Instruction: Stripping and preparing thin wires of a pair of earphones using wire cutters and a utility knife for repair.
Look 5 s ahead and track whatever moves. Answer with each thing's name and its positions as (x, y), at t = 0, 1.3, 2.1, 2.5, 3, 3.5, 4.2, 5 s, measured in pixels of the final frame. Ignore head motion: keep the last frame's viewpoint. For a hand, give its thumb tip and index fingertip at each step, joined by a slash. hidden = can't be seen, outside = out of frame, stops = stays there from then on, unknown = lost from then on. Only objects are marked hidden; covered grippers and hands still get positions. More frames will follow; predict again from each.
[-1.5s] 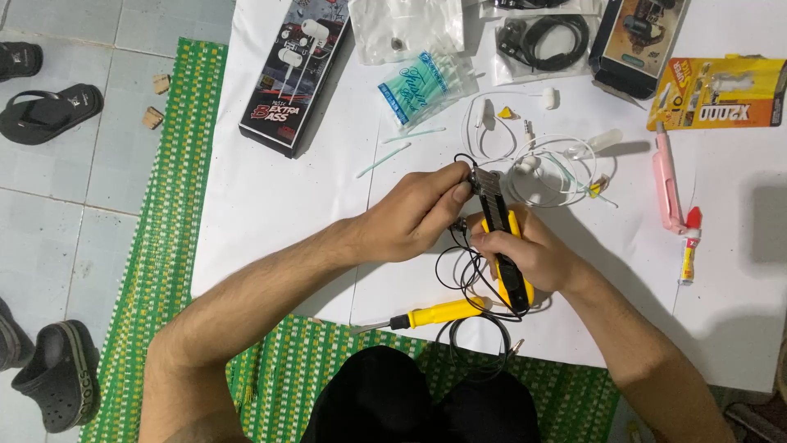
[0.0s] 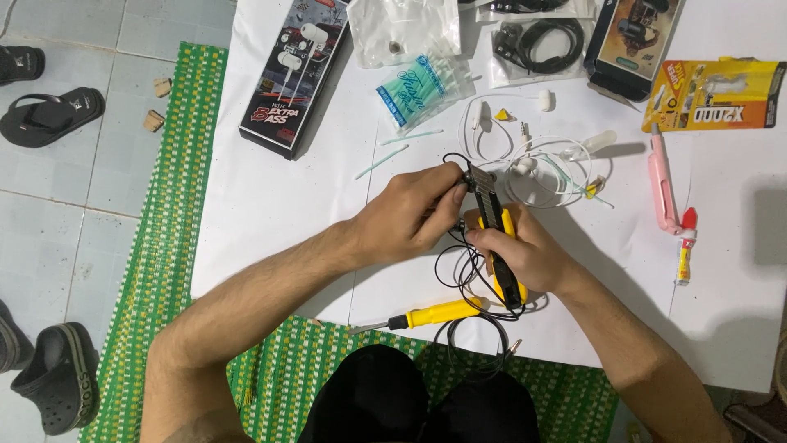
left hand: (459, 191)/(459, 208) (459, 192)/(457, 205) (455, 197)/(450, 204) (457, 194)/(455, 205) (453, 191)/(455, 206) (455, 193)/(453, 200) (454, 201)/(449, 201) (453, 200)/(446, 198)

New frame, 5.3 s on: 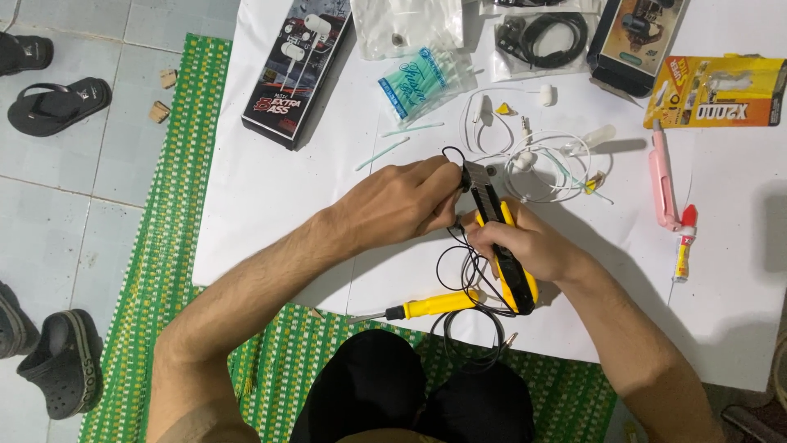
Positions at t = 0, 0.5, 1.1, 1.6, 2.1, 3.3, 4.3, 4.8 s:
yellow and black utility knife: (502, 241) (498, 233) (501, 232) (496, 233) (498, 231) (491, 228) stops
black wired earphones: (467, 262) (468, 255) (468, 250) (464, 247) (465, 247) (467, 243) stops
left hand: (454, 191)/(445, 189) (459, 177)/(463, 192) (457, 170)/(464, 194) (450, 168)/(456, 200) (446, 159)/(455, 191) (456, 173)/(455, 193) (446, 161)/(448, 186) (450, 169)/(449, 191)

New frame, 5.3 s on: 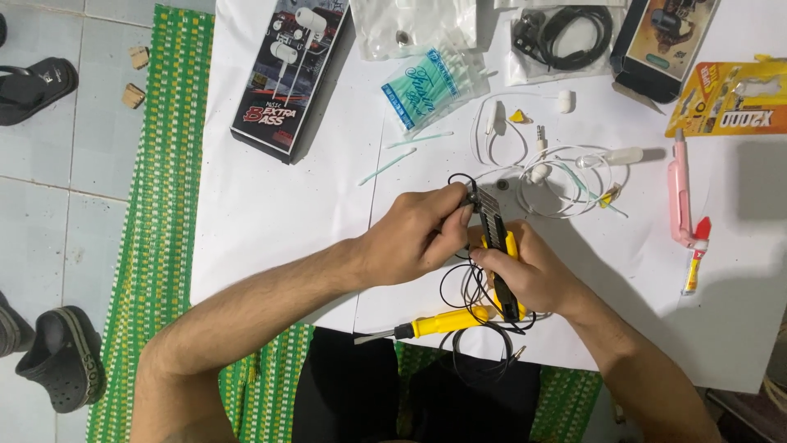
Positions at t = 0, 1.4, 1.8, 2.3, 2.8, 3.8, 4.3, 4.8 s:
left hand: (464, 211)/(464, 229) (468, 224)/(465, 216) (465, 218)/(464, 219) (465, 217)/(462, 224) (457, 209)/(460, 223) (455, 206)/(460, 222) (464, 214)/(462, 213) (462, 217)/(460, 210)

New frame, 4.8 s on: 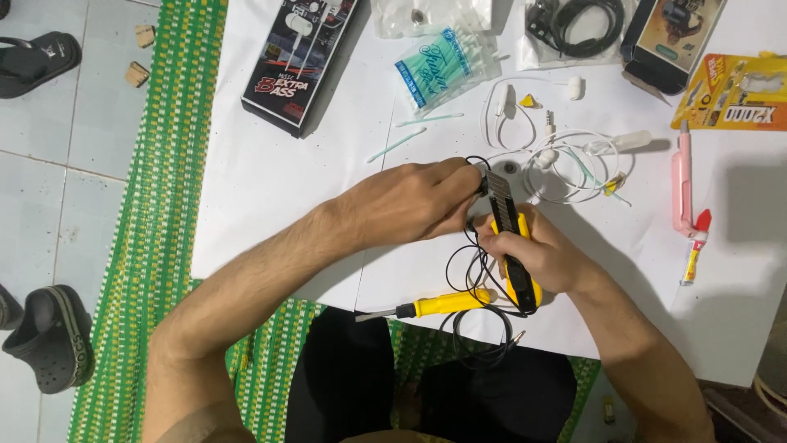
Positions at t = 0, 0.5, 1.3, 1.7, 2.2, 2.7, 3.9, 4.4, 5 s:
left hand: (470, 196)/(467, 191) (469, 183)/(472, 193) (473, 181)/(468, 192) (473, 179)/(472, 195) (468, 179)/(470, 202) (468, 179)/(470, 195) (465, 184)/(468, 195) (471, 192)/(467, 199) (472, 185)/(472, 194)

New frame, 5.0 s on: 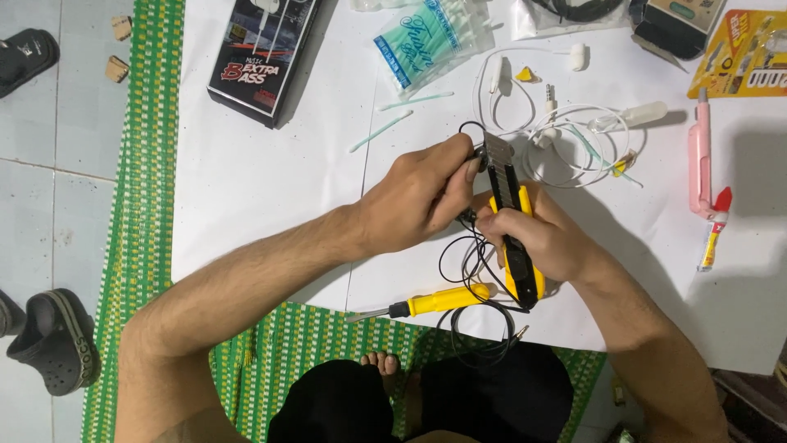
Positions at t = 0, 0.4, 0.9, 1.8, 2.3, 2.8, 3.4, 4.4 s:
left hand: (469, 170)/(471, 180) (471, 165)/(470, 177) (469, 159)/(472, 183) (488, 167)/(478, 175) (471, 159)/(473, 182) (479, 162)/(482, 178) (476, 160)/(478, 180) (471, 151)/(476, 163)

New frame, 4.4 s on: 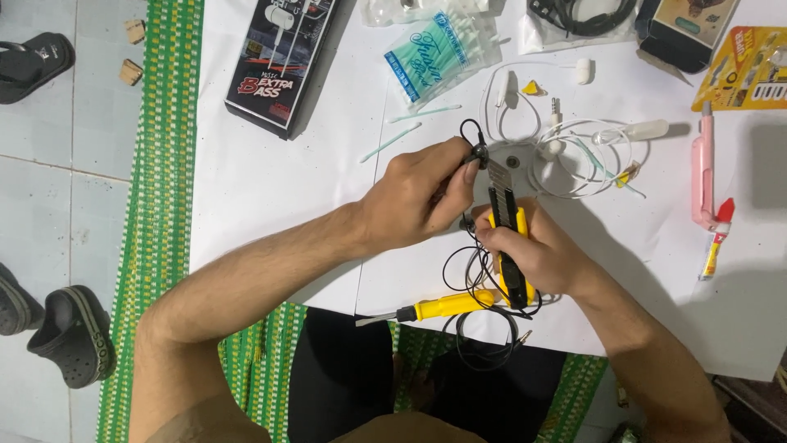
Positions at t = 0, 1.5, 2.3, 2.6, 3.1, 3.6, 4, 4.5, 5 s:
yellow and black utility knife: (508, 234) (505, 234) (499, 233) (495, 235) (471, 225) (474, 233) (486, 252) (535, 228) (535, 225)
black wired earphones: (475, 263) (471, 264) (478, 262) (479, 262) (445, 273) (432, 283) (444, 281) (458, 269) (439, 283)
left hand: (469, 169)/(475, 178) (465, 181)/(462, 194) (465, 181)/(464, 172) (462, 184)/(464, 173) (427, 198)/(433, 195) (420, 219)/(427, 212) (421, 210)/(427, 217) (411, 214)/(421, 218) (411, 230)/(427, 227)
right hand: (483, 237)/(505, 262) (483, 235)/(499, 257) (475, 230)/(485, 254) (475, 235)/(489, 259) (447, 234)/(459, 248) (457, 223)/(458, 234) (469, 219)/(470, 235) (573, 220)/(567, 235) unknown

